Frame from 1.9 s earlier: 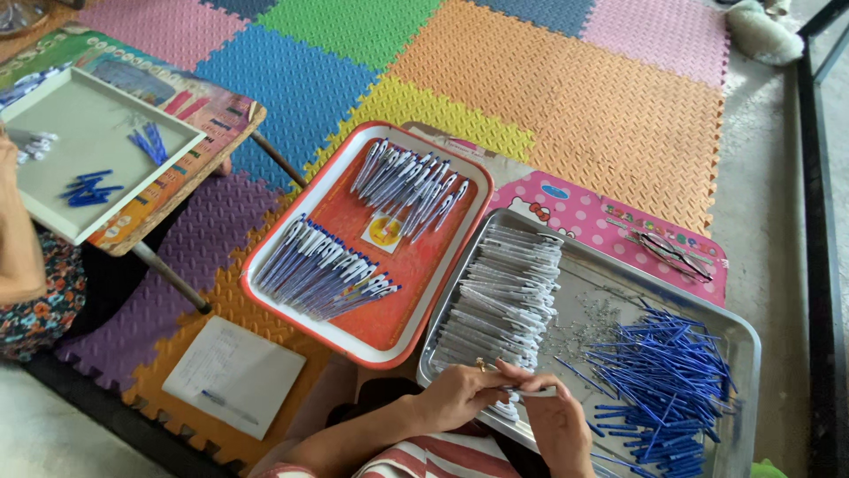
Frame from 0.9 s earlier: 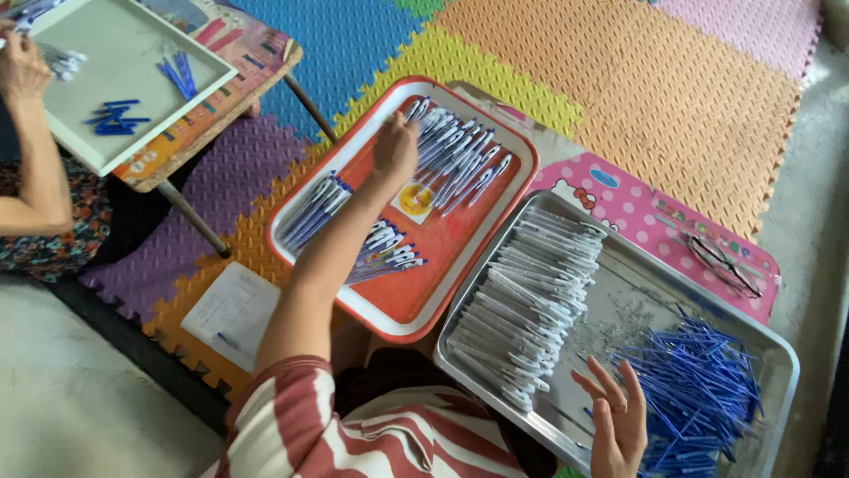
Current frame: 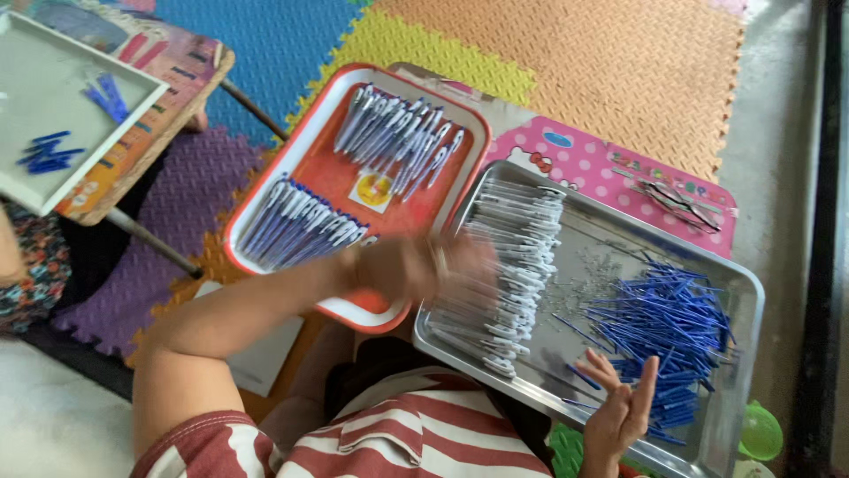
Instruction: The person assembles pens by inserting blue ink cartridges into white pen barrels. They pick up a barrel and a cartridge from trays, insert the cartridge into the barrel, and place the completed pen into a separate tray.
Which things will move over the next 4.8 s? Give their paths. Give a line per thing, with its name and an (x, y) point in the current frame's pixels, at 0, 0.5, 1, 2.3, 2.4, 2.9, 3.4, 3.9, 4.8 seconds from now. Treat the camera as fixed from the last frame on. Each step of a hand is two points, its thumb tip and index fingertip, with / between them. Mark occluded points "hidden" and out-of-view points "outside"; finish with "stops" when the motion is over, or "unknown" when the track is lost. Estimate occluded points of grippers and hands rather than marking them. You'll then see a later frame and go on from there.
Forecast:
blue ink cartridge: hidden hidden hidden hidden hidden (700, 344) (690, 367) (624, 294) (555, 311)
left hand: (438, 303)/(472, 265) (397, 109)/(455, 85) (528, 448)/(571, 467) (576, 297)/(583, 302) (564, 292)/(578, 296) (572, 286)/(582, 289) (578, 289)/(591, 289) (487, 251)/(499, 227) (513, 306)/(520, 301)
right hand: (625, 389)/(652, 363) (625, 397)/(654, 374) (644, 414)/(683, 393) (669, 324)/(671, 317) (668, 323)/(671, 315) (676, 336)/(682, 332) (689, 377)/(686, 345) (619, 302)/(631, 291) (550, 312)/(541, 303)

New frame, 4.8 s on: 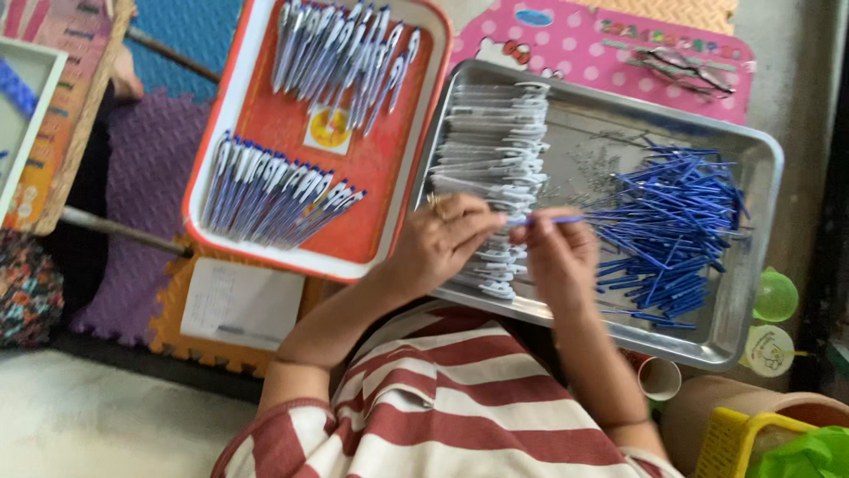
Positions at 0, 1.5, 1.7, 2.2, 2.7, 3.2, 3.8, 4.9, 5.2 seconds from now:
white pen barrel: hidden (492, 197) (497, 203) (501, 237) (473, 244) (486, 247) (509, 254) (521, 257) (530, 251)
blue ink cartridge: (547, 220) (586, 236) (580, 234) (558, 230) hidden hidden hidden hidden hidden
blue pen plunger: hidden hidden hidden hidden (603, 277) (592, 269) (546, 273) (573, 245) (582, 231)
left hand: (497, 225)/(504, 218) (488, 199)/(494, 193) (491, 204)/(498, 199) (492, 246)/(503, 231) (471, 249)/(475, 235) (487, 257)/(490, 238) (527, 271)/(524, 245) (519, 267)/(528, 250) (523, 274)/(537, 253)
right hand: (543, 221)/(532, 212) (598, 242)/(594, 234) (591, 241)/(587, 233) (544, 234)/(578, 208) (530, 259)/(536, 233) (596, 282)/(603, 276) (550, 285)/(557, 269) (562, 244)/(554, 241) (560, 231)/(552, 210)

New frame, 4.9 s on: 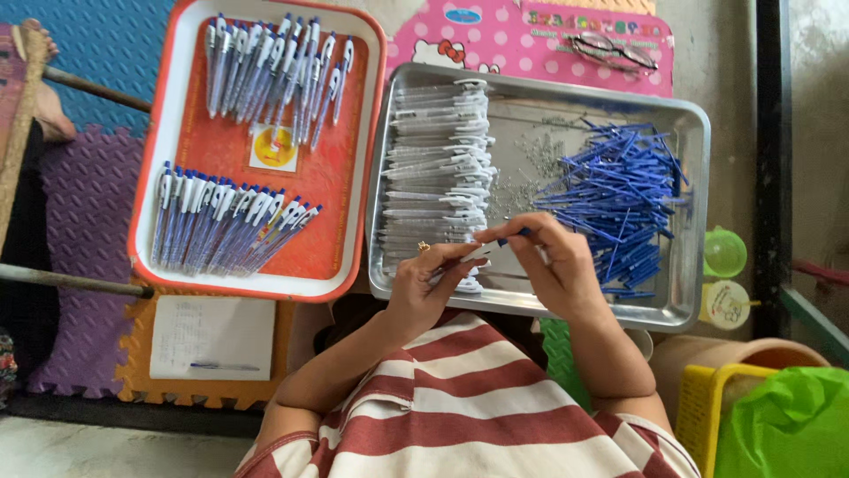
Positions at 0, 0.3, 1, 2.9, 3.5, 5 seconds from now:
left hand: (473, 264)/(480, 246) (477, 270)/(487, 248) (482, 267)/(488, 268) (336, 133)/(349, 110) (149, 22)/(65, 14) (500, 187)/(505, 184)
right hand: (507, 236)/(500, 234) (503, 223)/(492, 204) (467, 259)/(506, 186) (576, 260)/(597, 231) (610, 270)/(626, 246) (584, 220)/(590, 196)

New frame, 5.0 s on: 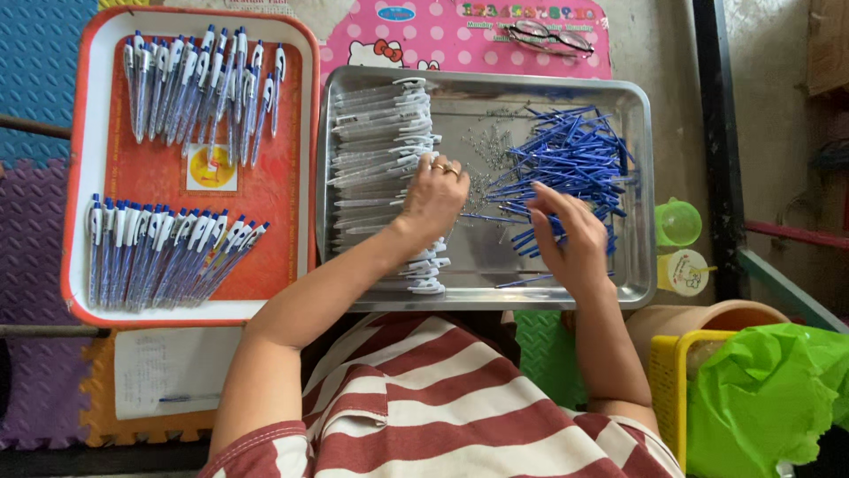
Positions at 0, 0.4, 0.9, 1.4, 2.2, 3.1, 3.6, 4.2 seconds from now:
blue ink cartridge: (496, 219) (496, 219) (496, 219) (496, 230) (520, 238) (467, 249) (507, 232) (511, 222)
left hand: (453, 186)/(457, 182) (459, 169)/(466, 161) (470, 167)/(486, 159) (438, 241)/(444, 234) (447, 260)/(446, 245) (445, 254)/(444, 215) (387, 162)/(391, 161) (409, 214)/(429, 205)
right hand: (529, 213)/(531, 189) (504, 226)/(507, 219) (528, 225)/(532, 216) (505, 232)/(509, 225) (535, 238)/(526, 233) (481, 243)/(473, 238) (524, 230)/(516, 220) (533, 224)/(528, 216)

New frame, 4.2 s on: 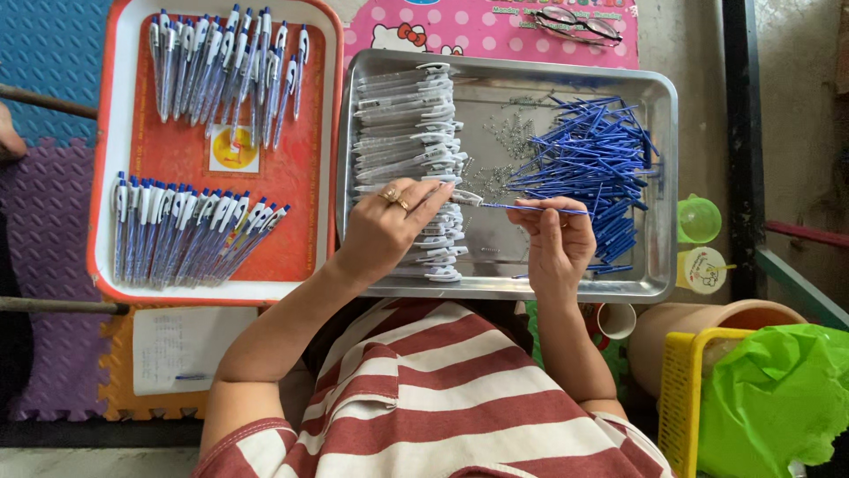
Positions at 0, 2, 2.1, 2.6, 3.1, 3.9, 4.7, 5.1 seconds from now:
white pen barrel: (444, 194) hidden (340, 379) (422, 263) (442, 231) (442, 252) (441, 232) (446, 234)
blue pen plunger: hidden hidden hidden hidden (492, 239) (495, 213) (471, 194) (477, 204)
right hand: (555, 212)/(550, 204) (570, 223)/(563, 217) (570, 236)/(557, 226) (564, 231)/(560, 225) (491, 247)/(490, 235) (506, 209)/(495, 198) (473, 208)/(462, 171) (438, 251)/(464, 158)

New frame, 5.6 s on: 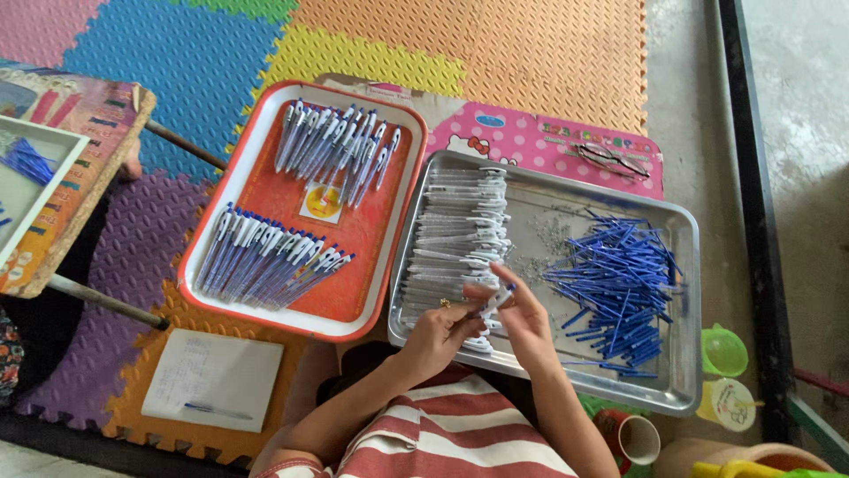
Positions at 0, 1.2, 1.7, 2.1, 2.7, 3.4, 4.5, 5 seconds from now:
white pen barrel: (488, 304) hidden (274, 123) (290, 142) stops
blue ink cartridge: hidden hidden hidden hidden hidden (615, 321) (599, 326) (586, 319)
small metal spring: hidden hidden hidden hidden hidden (534, 277) (542, 305) (542, 306)
left hand: (482, 320)/(491, 317) (314, 158)/(304, 153) (282, 125)/(270, 116) (487, 219)/(488, 220) (521, 261)/(522, 253) (529, 283)/(534, 280) (532, 307)/(538, 301) (532, 306)/(536, 303)
right hand: (488, 309)/(493, 266) (578, 345)/(596, 321) (578, 347)/(592, 324) (569, 350)/(567, 335) (590, 305)/(590, 295) (607, 332)/(610, 313) (606, 331)/(612, 328) (580, 324)/(586, 323)

